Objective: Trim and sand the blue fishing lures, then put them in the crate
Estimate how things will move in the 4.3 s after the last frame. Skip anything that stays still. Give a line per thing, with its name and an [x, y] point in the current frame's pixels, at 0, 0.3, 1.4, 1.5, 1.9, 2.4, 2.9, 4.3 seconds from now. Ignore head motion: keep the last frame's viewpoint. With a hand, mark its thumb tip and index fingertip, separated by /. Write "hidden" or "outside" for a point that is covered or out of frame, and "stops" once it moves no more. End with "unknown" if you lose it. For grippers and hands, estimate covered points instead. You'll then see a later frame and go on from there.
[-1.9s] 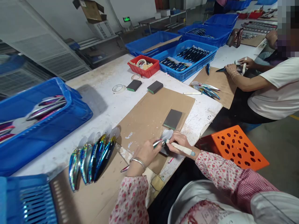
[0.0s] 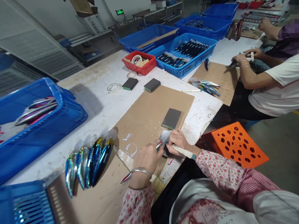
silver and pink fishing lure: [143, 162] [143, 162] [145, 165] [145, 165] [146, 167] [145, 166] [145, 167] [143, 161]
cream-handled trimming knife: [182, 151] [181, 150] [182, 152] [182, 152] [183, 150] [182, 151] [183, 150] [180, 145]

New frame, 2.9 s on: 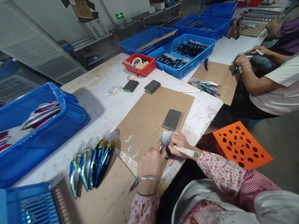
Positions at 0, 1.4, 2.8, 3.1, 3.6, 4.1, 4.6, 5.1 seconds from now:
silver and pink fishing lure: [147, 168] [145, 162] [144, 162] [144, 162] [144, 164] [145, 164] [146, 165] [146, 166]
cream-handled trimming knife: [184, 151] [180, 145] [182, 149] [181, 150] stops

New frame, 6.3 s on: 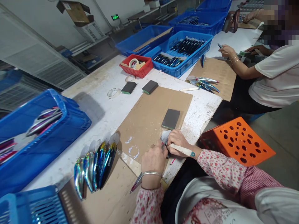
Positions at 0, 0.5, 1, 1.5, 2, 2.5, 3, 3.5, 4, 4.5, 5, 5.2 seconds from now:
cream-handled trimming knife: [181, 149] [181, 151] [183, 142] [180, 144] [180, 144] [179, 146] [180, 148] [180, 149] [180, 149] [181, 126] [167, 130] [165, 128]
left hand: [165, 148]/[161, 147] [165, 147]/[160, 147] [163, 144]/[160, 147] [161, 142]/[159, 148] [161, 142]/[159, 148] [160, 142]/[160, 148] [162, 147]/[160, 147] [163, 147]/[160, 148] [164, 147]/[161, 147] [162, 153]/[163, 144] stops
right hand: [168, 145]/[171, 147] [169, 147]/[172, 147] [169, 142]/[171, 145] [167, 144]/[170, 147] [167, 144]/[170, 146] [167, 145]/[168, 146] [166, 146]/[169, 146] [167, 146]/[170, 146] [168, 146]/[171, 147] [171, 136]/[172, 137] [164, 139]/[168, 140] [163, 140]/[168, 141]

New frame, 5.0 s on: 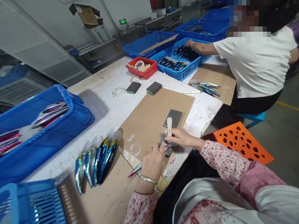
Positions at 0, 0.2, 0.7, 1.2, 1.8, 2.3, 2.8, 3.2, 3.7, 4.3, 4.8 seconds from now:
silver and pink fishing lure: [149, 160] [149, 160] [148, 159] [149, 161] [148, 163] [148, 161] [151, 162] [153, 163] [154, 163] stops
cream-handled trimming knife: [170, 129] [168, 127] [166, 126] [181, 114] [190, 117] stops
dark gray sanding sponge: [174, 119] [174, 119] [174, 119] [174, 119] [170, 119] [160, 131] [167, 126] [167, 128] [160, 137] [170, 120] [168, 135]
right hand: [165, 138]/[170, 140] [165, 139]/[169, 140] [164, 138]/[169, 139] [175, 122]/[178, 127] [171, 128]/[167, 113] [161, 137]/[161, 132] [165, 134]/[162, 131] [163, 135]/[161, 132] [164, 135]/[162, 131] [167, 125]/[166, 122] [168, 128]/[166, 125]

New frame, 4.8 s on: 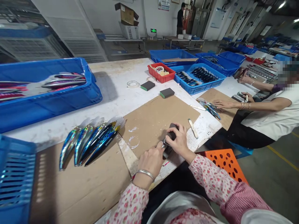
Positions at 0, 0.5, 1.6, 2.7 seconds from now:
dark gray sanding sponge: [171, 136] [178, 125] [177, 125] [179, 122]
right hand: [170, 131]/[169, 127] [172, 133]/[171, 130] [172, 128]/[173, 125] [174, 126]/[174, 123]

